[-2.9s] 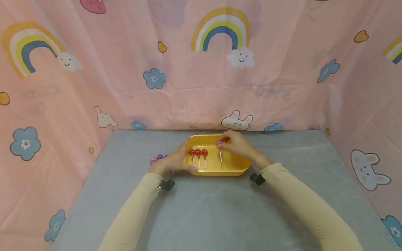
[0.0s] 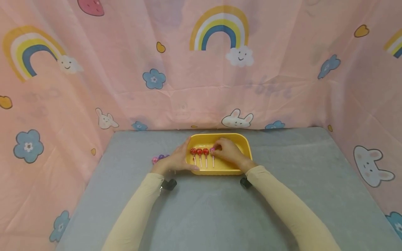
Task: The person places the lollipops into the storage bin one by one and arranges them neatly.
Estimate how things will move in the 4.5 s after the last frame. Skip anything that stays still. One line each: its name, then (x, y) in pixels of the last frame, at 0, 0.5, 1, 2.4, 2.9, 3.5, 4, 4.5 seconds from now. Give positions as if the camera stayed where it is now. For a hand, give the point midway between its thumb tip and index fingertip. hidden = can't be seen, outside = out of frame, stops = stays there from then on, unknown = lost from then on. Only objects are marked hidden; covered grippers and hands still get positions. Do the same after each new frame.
right hand: (217, 151) (217, 151) (217, 151) (227, 141) (239, 143) (248, 149) stops

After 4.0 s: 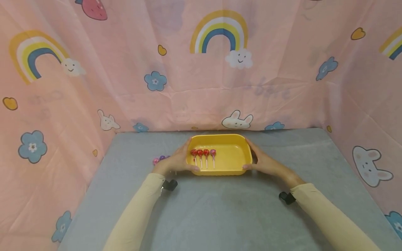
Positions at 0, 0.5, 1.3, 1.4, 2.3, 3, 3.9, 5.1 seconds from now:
pink lollipop: (156, 161) (156, 161) (156, 161) (156, 161) (156, 161) (156, 163) (156, 161) (175, 140)

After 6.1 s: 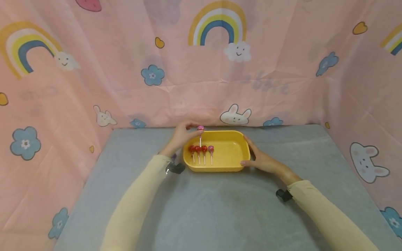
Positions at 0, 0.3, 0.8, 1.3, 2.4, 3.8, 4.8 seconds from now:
pink lollipop: (201, 130) (206, 130) (215, 133) (218, 140) (218, 147) (217, 149) (217, 151)
left hand: (207, 129) (213, 129) (221, 132) (224, 138) (224, 146) (223, 148) (223, 145)

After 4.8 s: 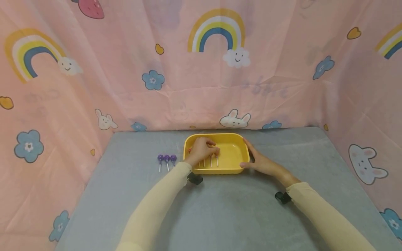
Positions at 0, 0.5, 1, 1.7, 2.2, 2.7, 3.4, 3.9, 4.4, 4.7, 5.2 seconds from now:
purple lollipop: (160, 160) (160, 160) (160, 160) (160, 160) (160, 160) (161, 160) (160, 159) (158, 154) (168, 143) (176, 140) (192, 137)
left hand: (223, 147) (208, 135) (184, 136) (169, 146) (168, 153) (168, 156) (168, 157) (165, 152) (176, 141) (184, 137) (200, 135)

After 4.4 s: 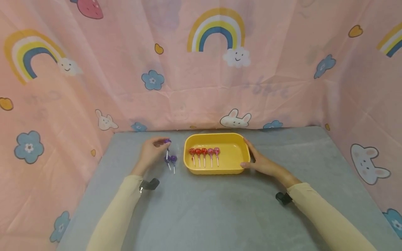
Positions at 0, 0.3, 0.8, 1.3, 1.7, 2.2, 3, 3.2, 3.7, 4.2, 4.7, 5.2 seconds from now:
purple lollipop: (168, 144) (176, 140) (192, 137) (206, 138) (214, 138) (220, 143) (223, 147) (223, 148) (224, 150) stops
left hand: (176, 141) (184, 137) (200, 135) (214, 135) (223, 136) (227, 139) (231, 145) (231, 146) (231, 148) stops

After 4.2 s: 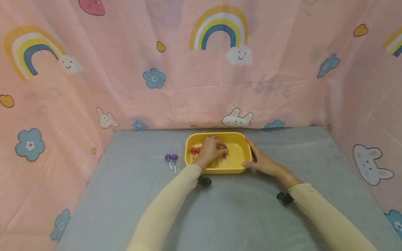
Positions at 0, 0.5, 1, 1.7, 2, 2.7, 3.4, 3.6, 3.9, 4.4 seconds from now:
purple lollipop: (168, 159) (168, 159) (168, 159) (168, 159) (168, 159) (168, 159) (168, 159) (170, 159) (170, 159) (169, 149)
left hand: (232, 149) (232, 150) (231, 150) (230, 148) (231, 144) (194, 134) (175, 153) (175, 156) (176, 156) (175, 146)

